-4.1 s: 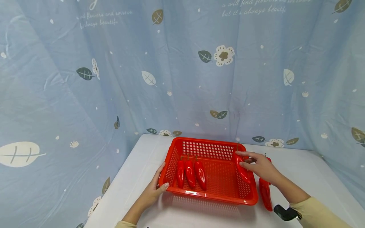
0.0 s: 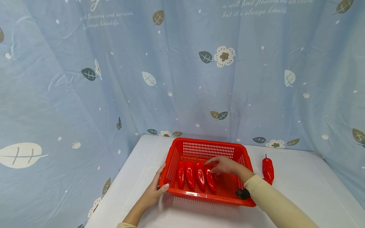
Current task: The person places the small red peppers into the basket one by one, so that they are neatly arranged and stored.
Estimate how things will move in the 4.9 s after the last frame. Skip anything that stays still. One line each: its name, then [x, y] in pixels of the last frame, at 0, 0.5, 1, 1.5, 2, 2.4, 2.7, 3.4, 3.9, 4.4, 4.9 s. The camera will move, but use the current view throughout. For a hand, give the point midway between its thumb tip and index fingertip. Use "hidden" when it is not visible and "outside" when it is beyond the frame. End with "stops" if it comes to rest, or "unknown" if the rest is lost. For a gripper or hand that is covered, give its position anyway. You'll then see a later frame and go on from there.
right hand: [207, 170] [212, 165] [215, 160] [219, 158] [227, 156] [236, 153] [242, 153] [253, 155] [261, 159] [268, 161] [268, 166]

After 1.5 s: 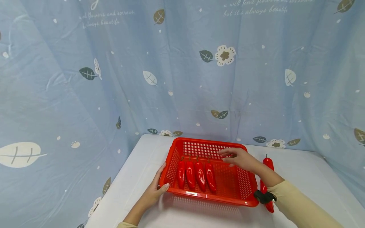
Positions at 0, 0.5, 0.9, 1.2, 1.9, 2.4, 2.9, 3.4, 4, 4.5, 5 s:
small red pepper: [269, 165] [269, 165] [269, 165] [269, 165] [269, 165] [269, 165] [270, 170] [270, 169] [277, 174] [279, 179] [279, 177]
right hand: [220, 158] [228, 155] [236, 152] [243, 153] [254, 154] [261, 158] [269, 161] [268, 166] [275, 172] [276, 175] [277, 175]

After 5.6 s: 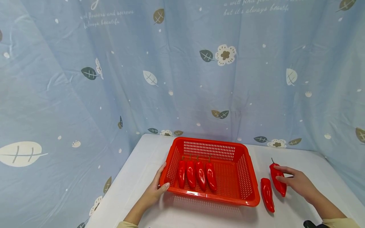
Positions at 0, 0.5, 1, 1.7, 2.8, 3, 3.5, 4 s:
small red pepper: [278, 179] [277, 178] [277, 176] [272, 172] [248, 168] [243, 166] [236, 162] [231, 159]
right hand: [277, 174] [276, 172] [276, 170] [271, 167] [245, 162] [240, 161] [233, 157] [227, 154]

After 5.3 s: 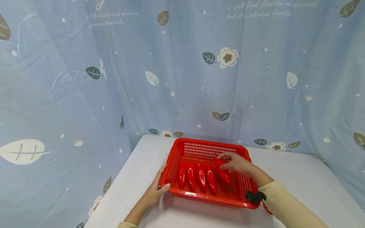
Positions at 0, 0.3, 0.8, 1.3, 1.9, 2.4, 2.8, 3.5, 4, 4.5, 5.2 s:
small red pepper: [222, 170] [222, 174] [220, 178] stops
right hand: [218, 166] [218, 170] [216, 175] [216, 176] [217, 172] [219, 166] [222, 164] [230, 164] [238, 164] [248, 164] [266, 176]

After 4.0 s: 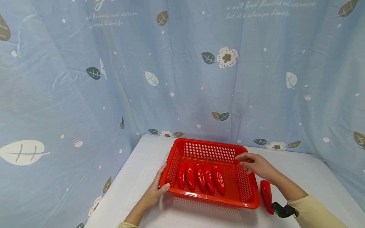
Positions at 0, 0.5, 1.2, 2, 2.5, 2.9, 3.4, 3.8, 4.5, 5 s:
small red pepper: [266, 196] [266, 196] [266, 196] [269, 199] [279, 196] [278, 195] [279, 196] [278, 192] [277, 190] [272, 188]
right hand: [237, 164] [248, 163] [265, 176] [265, 191] [277, 190] [276, 189] [277, 189] [275, 186] [272, 180] [267, 176]

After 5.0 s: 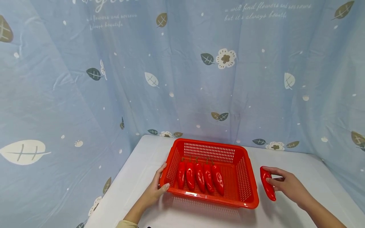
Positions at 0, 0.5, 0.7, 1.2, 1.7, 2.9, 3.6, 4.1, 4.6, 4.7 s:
small red pepper: [267, 184] [262, 180] [259, 179] [252, 176] [242, 170] [230, 163] [226, 170] [226, 174] [226, 177] [226, 177]
right hand: [266, 175] [260, 172] [257, 171] [249, 168] [239, 163] [226, 156] [221, 165] [222, 169] [222, 172] [222, 173]

